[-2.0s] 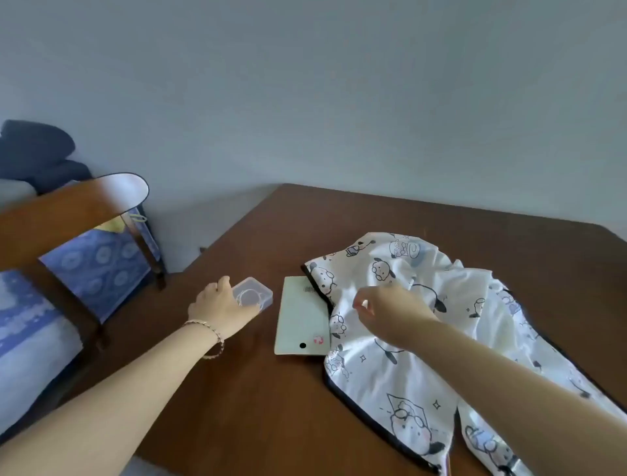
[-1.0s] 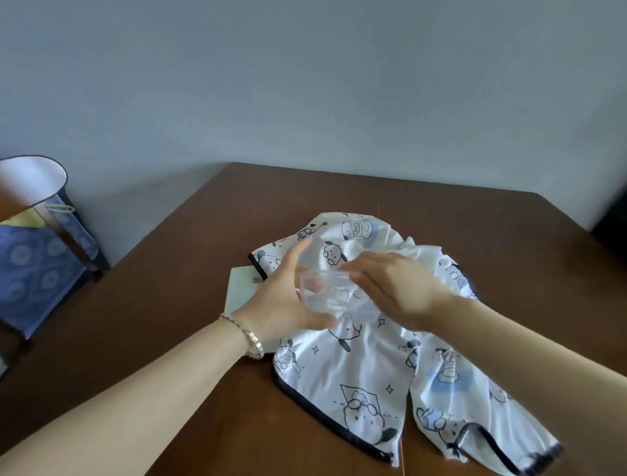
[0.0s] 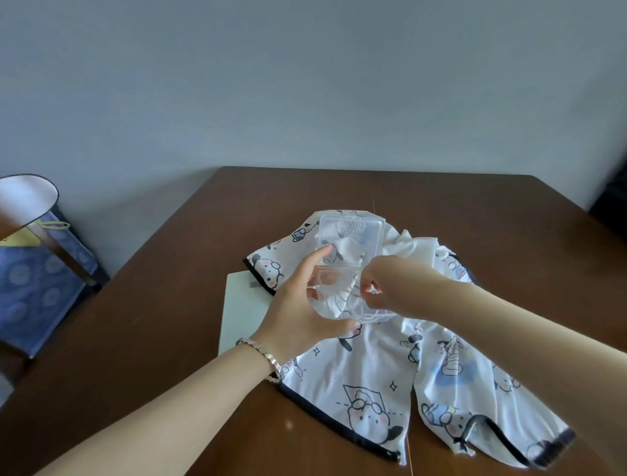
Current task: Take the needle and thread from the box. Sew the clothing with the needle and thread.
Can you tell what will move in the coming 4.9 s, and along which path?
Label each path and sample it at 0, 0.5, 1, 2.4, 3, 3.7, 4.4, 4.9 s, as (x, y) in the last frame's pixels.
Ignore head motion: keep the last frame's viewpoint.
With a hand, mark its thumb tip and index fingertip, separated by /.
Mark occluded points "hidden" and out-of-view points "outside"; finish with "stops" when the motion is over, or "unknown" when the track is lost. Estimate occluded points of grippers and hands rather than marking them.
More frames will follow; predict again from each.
clear plastic hinged box: (347, 277) (340, 273) (193, 261) (165, 294) stops
needle with white thread: (353, 297) (349, 300) (361, 266) (456, 263) (444, 288) (523, 264) (425, 341) (469, 334)
white cartoon-print shorts with black trim: (395, 334) (395, 334) (395, 334) (395, 334) (395, 334) (395, 334) (385, 312) (381, 301)
left hand: (359, 326)/(339, 248) (355, 324)/(330, 248) (226, 282)/(174, 250) (337, 284)/(335, 291) (254, 240)/(260, 259) (444, 315)/(455, 308) (426, 383)/(409, 384) (364, 295)/(370, 295)
right hand: (362, 291)/(365, 294) (363, 288)/(363, 293) (369, 262)/(356, 256) (479, 233)/(481, 231) (533, 243)/(523, 244) (545, 265)/(536, 267) (421, 339)/(430, 331) (457, 293)/(477, 306)

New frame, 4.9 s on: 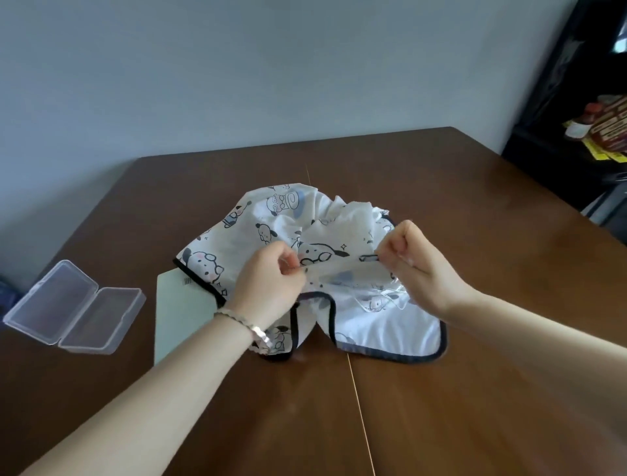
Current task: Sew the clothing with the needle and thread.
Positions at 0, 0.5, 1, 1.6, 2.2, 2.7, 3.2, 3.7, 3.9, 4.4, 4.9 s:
needle with white thread: (396, 285) (316, 342) (354, 360) (347, 368) (347, 372) (373, 317) (382, 308) (387, 299) (393, 298) stops
white cartoon-print shorts with black trim: (318, 270) (314, 271) (334, 284) (326, 286) (329, 286) (331, 288) (334, 285) (333, 287) (335, 289) (336, 284) (336, 283)
left hand: (296, 267)/(302, 266) (293, 268)/(279, 277) (307, 296)/(290, 293) (296, 311)/(294, 294) (331, 339)/(316, 322) (311, 347)/(323, 349) (348, 308)/(341, 311) (321, 302)/(318, 303) (321, 308)/(326, 312) (351, 310)/(342, 319) (342, 306)/(338, 297)
right hand: (382, 248)/(398, 256) (360, 283)/(383, 251) (402, 278)/(437, 257) (330, 302)/(360, 284) (341, 322)/(364, 304) (358, 338)/(388, 307) (362, 321)/(402, 298) (361, 311)/(404, 295) (365, 309)/(408, 293) stops

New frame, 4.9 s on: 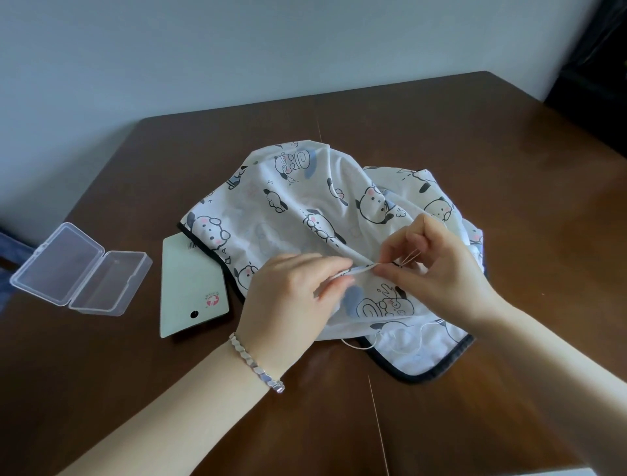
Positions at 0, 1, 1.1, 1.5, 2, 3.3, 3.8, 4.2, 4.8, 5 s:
needle with white thread: (408, 258) (360, 276) (358, 277) (357, 281) (347, 272) (374, 232) (361, 193) (431, 160) (363, 251) (379, 226)
left hand: (349, 271)/(345, 262) (341, 267)/(343, 270) (342, 268)/(345, 270) (344, 272)/(347, 275) (343, 272)/(354, 265) (357, 245)/(364, 250) (352, 252)/(353, 263) (344, 253)/(349, 263) (353, 255)/(359, 261) (353, 257)/(357, 266)
right hand: (376, 269)/(424, 253) (361, 285)/(350, 296) (359, 286)/(350, 299) (357, 288)/(348, 304) (347, 272)/(340, 285) (381, 216)/(368, 219) (368, 163)/(356, 168) (441, 129)/(427, 140) (362, 252)/(369, 258) (381, 210)/(382, 220)

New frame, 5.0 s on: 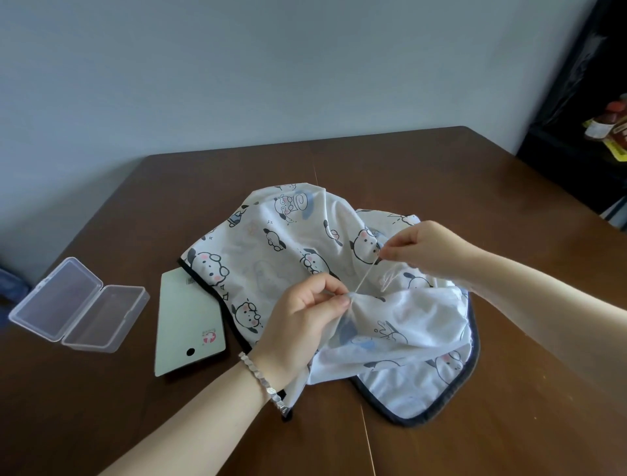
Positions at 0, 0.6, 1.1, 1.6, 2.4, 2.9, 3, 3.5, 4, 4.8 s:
needle with white thread: (372, 267) (387, 258) (356, 282) (354, 299) (352, 320) (351, 304) (350, 293) (345, 281) (389, 238) (387, 255)
left hand: (349, 298)/(353, 307) (351, 303)/(353, 306) (343, 312)/(347, 304) (342, 316)/(349, 309) (354, 320)/(357, 316) (355, 311)/(353, 308) (353, 301)/(352, 299) (358, 290)/(353, 295) (332, 291)/(332, 301) (325, 288)/(322, 301)
right hand: (374, 252)/(375, 262) (396, 229)/(400, 231) (364, 272)/(347, 276) (362, 285)/(343, 294) (362, 299)/(344, 309) (350, 298)/(345, 302) (351, 291)/(342, 294) (345, 273)/(341, 278) (397, 210)/(385, 215) (404, 212)/(393, 217)

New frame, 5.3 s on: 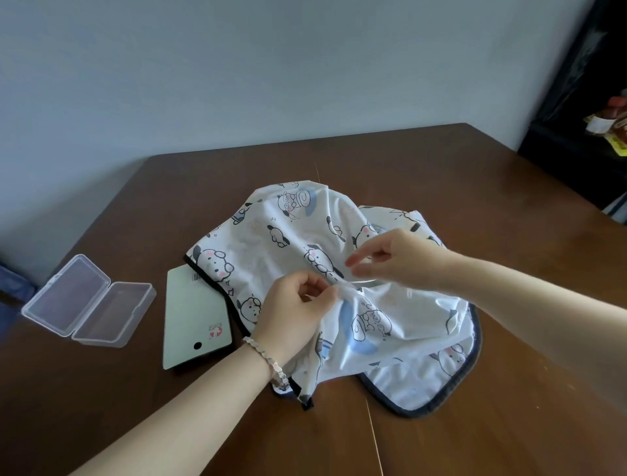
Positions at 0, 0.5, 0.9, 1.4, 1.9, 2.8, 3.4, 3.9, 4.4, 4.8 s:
needle with white thread: (358, 278) (372, 274) (353, 285) (400, 250) (384, 256) (354, 298) (340, 304) (341, 300) (357, 299) (355, 289)
left hand: (340, 285)/(333, 293) (341, 285)/(333, 293) (335, 293)/(335, 299) (302, 289)/(303, 296) (328, 286)/(324, 291) (331, 293)/(337, 291) (329, 297)/(332, 297) (330, 301)/(337, 302) (349, 297)/(355, 298) (359, 311)/(362, 310)
right hand: (348, 269)/(343, 268) (366, 254)/(366, 262) (348, 281)/(353, 286) (452, 238)/(444, 241) (395, 226)/(384, 223) (367, 295)/(352, 307) (340, 313)/(336, 329) (339, 305)/(328, 318) (352, 313)/(349, 304) (351, 309)/(346, 308)

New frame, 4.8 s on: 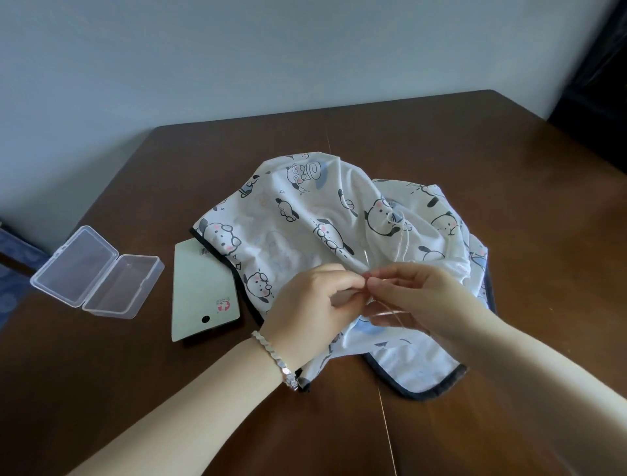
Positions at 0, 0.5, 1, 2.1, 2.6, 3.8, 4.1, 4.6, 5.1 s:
needle with white thread: (368, 265) (385, 245) (385, 237) (362, 271) (386, 243) (364, 280) (402, 257) stops
left hand: (372, 288)/(375, 288) (367, 280)/(363, 284) (344, 267)/(343, 277) (339, 270)/(338, 281) (343, 273)/(339, 284) (313, 296)/(314, 294) (330, 314)/(327, 313) (365, 321)/(358, 305) (368, 310)/(371, 281)
right hand: (363, 286)/(358, 285) (390, 219)/(393, 219) (412, 172)/(406, 178) (353, 258)/(357, 265) (410, 220)/(407, 230) (366, 294)/(370, 299) (366, 309)/(373, 308) (378, 312)/(384, 312) (376, 294)/(377, 297)

